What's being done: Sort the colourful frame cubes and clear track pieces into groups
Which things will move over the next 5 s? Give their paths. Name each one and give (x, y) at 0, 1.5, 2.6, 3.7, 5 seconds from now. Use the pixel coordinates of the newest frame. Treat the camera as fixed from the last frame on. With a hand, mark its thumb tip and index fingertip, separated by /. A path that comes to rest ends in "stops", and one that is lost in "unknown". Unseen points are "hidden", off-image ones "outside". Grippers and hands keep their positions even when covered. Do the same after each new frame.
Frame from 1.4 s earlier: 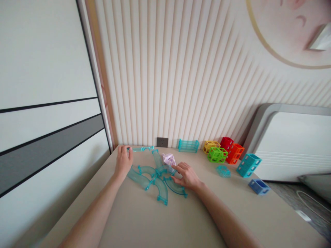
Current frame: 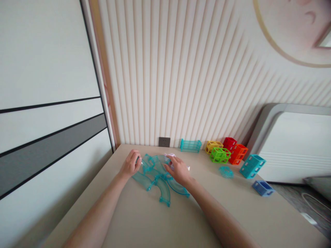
clear teal curved track: (147, 165) (139, 165) stops
left hand: (139, 157)/(140, 160) (160, 163)/(156, 156) (162, 164)/(158, 154) stops
right hand: (165, 165)/(166, 157) (171, 169)/(172, 160) (171, 167)/(174, 158) (174, 166)/(181, 152) (173, 166)/(182, 151)

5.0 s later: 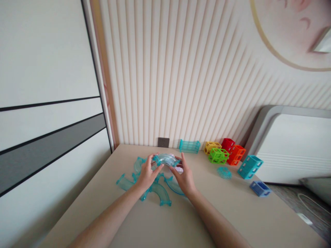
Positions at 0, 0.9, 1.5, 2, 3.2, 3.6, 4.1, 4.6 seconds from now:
clear teal curved track: (167, 159) (166, 158) (167, 157) (179, 147) (191, 154) stops
left hand: (162, 164)/(158, 156) (161, 163)/(156, 155) (160, 161)/(156, 154) (171, 153)/(168, 145) (185, 157)/(183, 154) stops
right hand: (172, 166)/(181, 151) (172, 166)/(174, 158) (174, 164)/(176, 157) (184, 155)/(186, 149) (196, 159)/(196, 159) stops

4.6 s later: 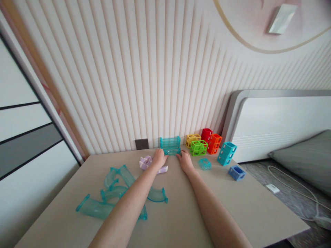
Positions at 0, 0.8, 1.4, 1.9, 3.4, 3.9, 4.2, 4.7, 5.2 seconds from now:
clear teal curved track: (156, 196) (156, 196) (156, 196) (152, 188) (132, 179) (135, 178) stops
clear teal curved track: (143, 211) (143, 211) (143, 211) (143, 211) (143, 211) (137, 206) (135, 201) (134, 195) (137, 183)
left hand: (167, 156)/(164, 154) (157, 153)/(157, 148) (129, 197)/(134, 183) (132, 199)/(139, 184) (120, 181)/(121, 169) (123, 182)/(125, 171) (124, 181)/(126, 172) (124, 181)/(127, 171) (124, 186)/(126, 171)
right hand: (178, 155)/(178, 153) (181, 156)/(178, 152) (148, 185)/(144, 180) (151, 191)/(143, 183) (143, 189)/(142, 180) (132, 245)/(130, 211) (134, 223)/(135, 216) (142, 204)/(139, 201) (147, 190)/(142, 186)

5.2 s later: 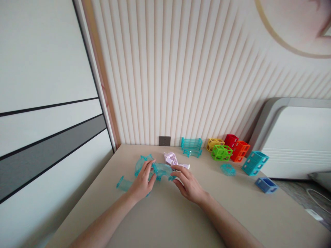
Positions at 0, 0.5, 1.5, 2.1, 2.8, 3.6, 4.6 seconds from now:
clear teal curved track: (163, 168) (164, 167) (164, 168) (162, 165) (165, 165) (166, 163) (181, 152)
clear teal curved track: (164, 173) (164, 171) (164, 170) (162, 167) (165, 166) (166, 165) (181, 153)
left hand: (154, 173)/(156, 161) (155, 171)/(155, 160) (157, 172)/(156, 161) (154, 167)/(151, 159) (157, 170)/(153, 162) (157, 170)/(152, 160) (174, 159)/(168, 153)
right hand: (175, 180)/(171, 176) (175, 179)/(171, 174) (171, 180)/(167, 176) (169, 177)/(171, 171) (170, 174)/(174, 173) (172, 172)/(175, 169) (187, 160)/(191, 153)

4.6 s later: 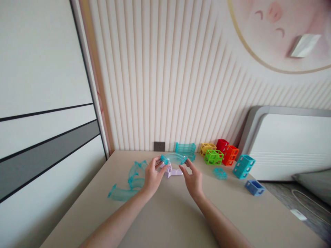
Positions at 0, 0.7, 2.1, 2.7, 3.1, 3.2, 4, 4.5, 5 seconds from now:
clear teal curved track: (174, 157) (190, 158) (189, 165) stops
clear teal curved track: (174, 158) (190, 159) (189, 166) stops
clear teal curved track: (138, 183) (138, 183) (138, 183) (138, 183) (138, 183) (138, 183) (142, 184) (143, 183) (145, 184)
clear teal straight track: (145, 168) (145, 168) (145, 168) (145, 168) (145, 168) (145, 168) (153, 172) (154, 172) (153, 175)
left hand: (167, 164)/(162, 158) (185, 162)/(181, 157) (175, 171)/(176, 163) (142, 189)/(145, 176) (145, 190)/(147, 180) (145, 189)/(147, 180) (142, 179)/(142, 174) (141, 179)/(143, 176) (147, 190)/(149, 182)
right hand: (181, 165)/(184, 158) (196, 162)/(196, 160) (198, 171)/(198, 166) (167, 186)/(161, 180) (155, 188)/(152, 182) (156, 188)/(154, 183) (159, 186)/(157, 181) (160, 185)/(158, 181) (158, 191)/(154, 183)

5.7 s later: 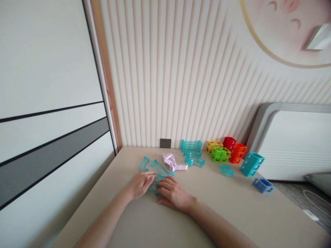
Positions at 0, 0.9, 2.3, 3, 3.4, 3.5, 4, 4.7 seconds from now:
clear teal curved track: (143, 164) (142, 162) (134, 162) stops
clear teal straight track: (150, 189) (148, 203) (155, 188) (156, 185) stops
clear teal straight track: (162, 170) (162, 170) (159, 166) (162, 163) (161, 163) (161, 163) (161, 163) (159, 166)
left hand: (154, 177)/(158, 178) (151, 180)/(153, 176) (144, 170)/(148, 171) (143, 171)/(147, 173) stops
right hand: (158, 203)/(156, 193) (160, 202)/(158, 190) (164, 192)/(161, 176) (165, 187)/(166, 175) (166, 186)/(166, 176) (166, 186)/(166, 176) (166, 186)/(166, 175) (166, 177)/(162, 175)

